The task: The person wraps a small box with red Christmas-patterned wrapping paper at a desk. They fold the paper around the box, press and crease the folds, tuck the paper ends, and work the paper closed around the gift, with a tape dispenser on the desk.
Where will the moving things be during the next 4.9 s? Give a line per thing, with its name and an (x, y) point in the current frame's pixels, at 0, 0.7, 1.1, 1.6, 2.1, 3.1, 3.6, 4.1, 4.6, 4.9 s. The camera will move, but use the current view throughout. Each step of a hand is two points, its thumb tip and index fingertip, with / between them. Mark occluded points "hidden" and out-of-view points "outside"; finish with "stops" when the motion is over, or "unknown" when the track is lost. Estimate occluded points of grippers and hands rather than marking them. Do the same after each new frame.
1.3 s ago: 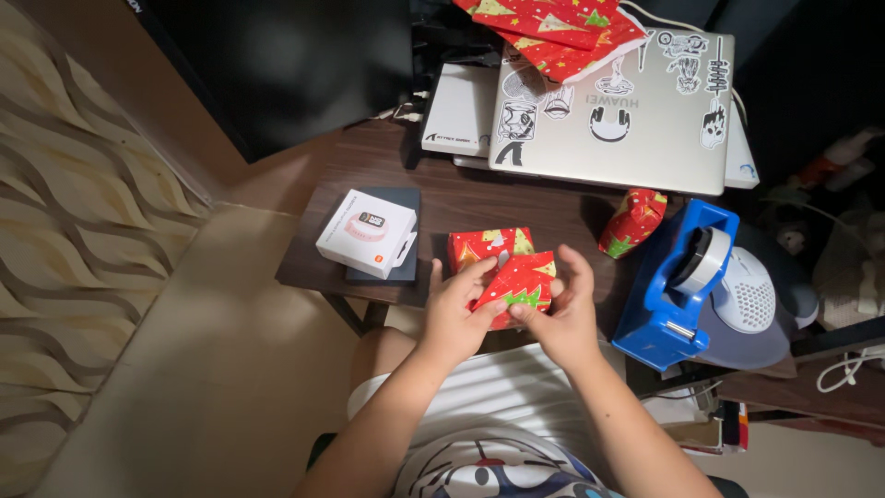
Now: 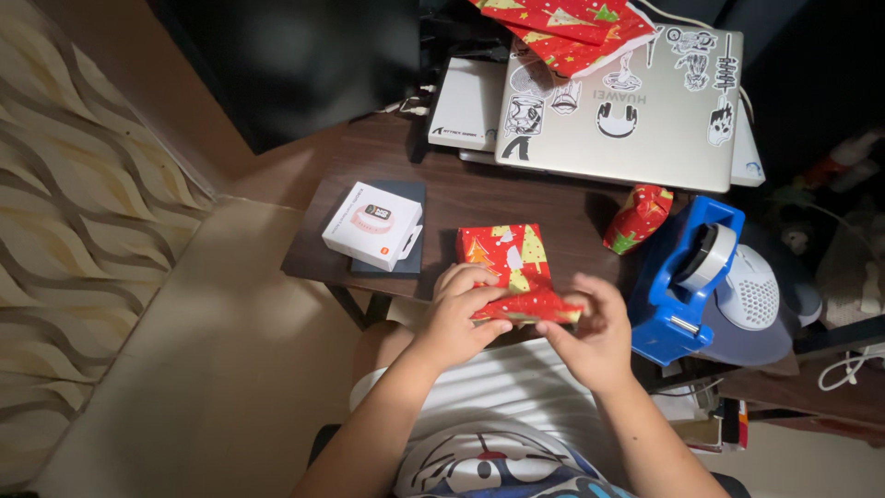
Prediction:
small piece of red Christmas wrapping paper: (527, 307) (525, 304) (531, 300) (530, 295) (533, 295) (531, 284) (538, 281) (541, 279) (534, 291) (543, 292)
left hand: (507, 329)/(503, 294) (509, 326)/(499, 294) (506, 338)/(498, 305) (506, 313)/(494, 303) (507, 311)/(492, 307) (503, 306)/(495, 298) (500, 293)/(497, 293) (511, 288)/(506, 290) (514, 288)/(511, 288) (522, 289)/(516, 286)
right hand: (539, 328)/(573, 285) (534, 319)/(565, 281) (521, 323)/(535, 272) (518, 320)/(523, 296) (529, 310)/(530, 296) (524, 294)/(538, 248) (518, 295)/(543, 228) (521, 285)/(540, 233) (534, 268)/(558, 221) (614, 254)/(653, 222)

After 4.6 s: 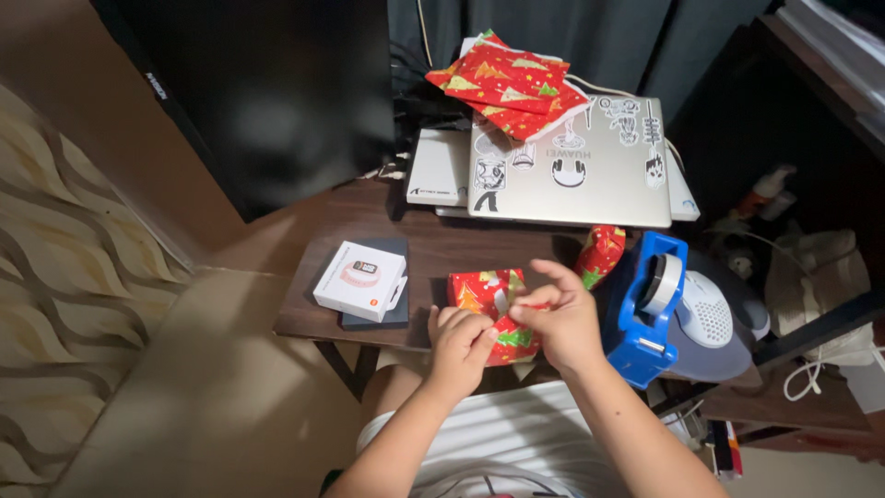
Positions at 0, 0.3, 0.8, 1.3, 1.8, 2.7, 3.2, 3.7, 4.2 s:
small piece of red Christmas wrapping paper: (514, 333) (523, 333) (524, 324) (526, 332) (522, 344) (503, 345) (498, 344) (502, 341) (504, 339)
left hand: (495, 332)/(492, 332) (502, 332)/(496, 330) (520, 330)/(515, 323) (523, 336)/(519, 331) (520, 344)/(523, 336) (496, 335)/(494, 328) (501, 355)/(493, 326) (503, 347)/(497, 331) (505, 345)/(502, 326)
right hand: (512, 312)/(529, 266) (580, 291)/(610, 260) (530, 341)/(538, 327) (519, 347)/(526, 321) (511, 355)/(514, 337) (512, 348)/(515, 341) (507, 348)/(503, 318) (514, 350)/(507, 323) (515, 347)/(510, 328)

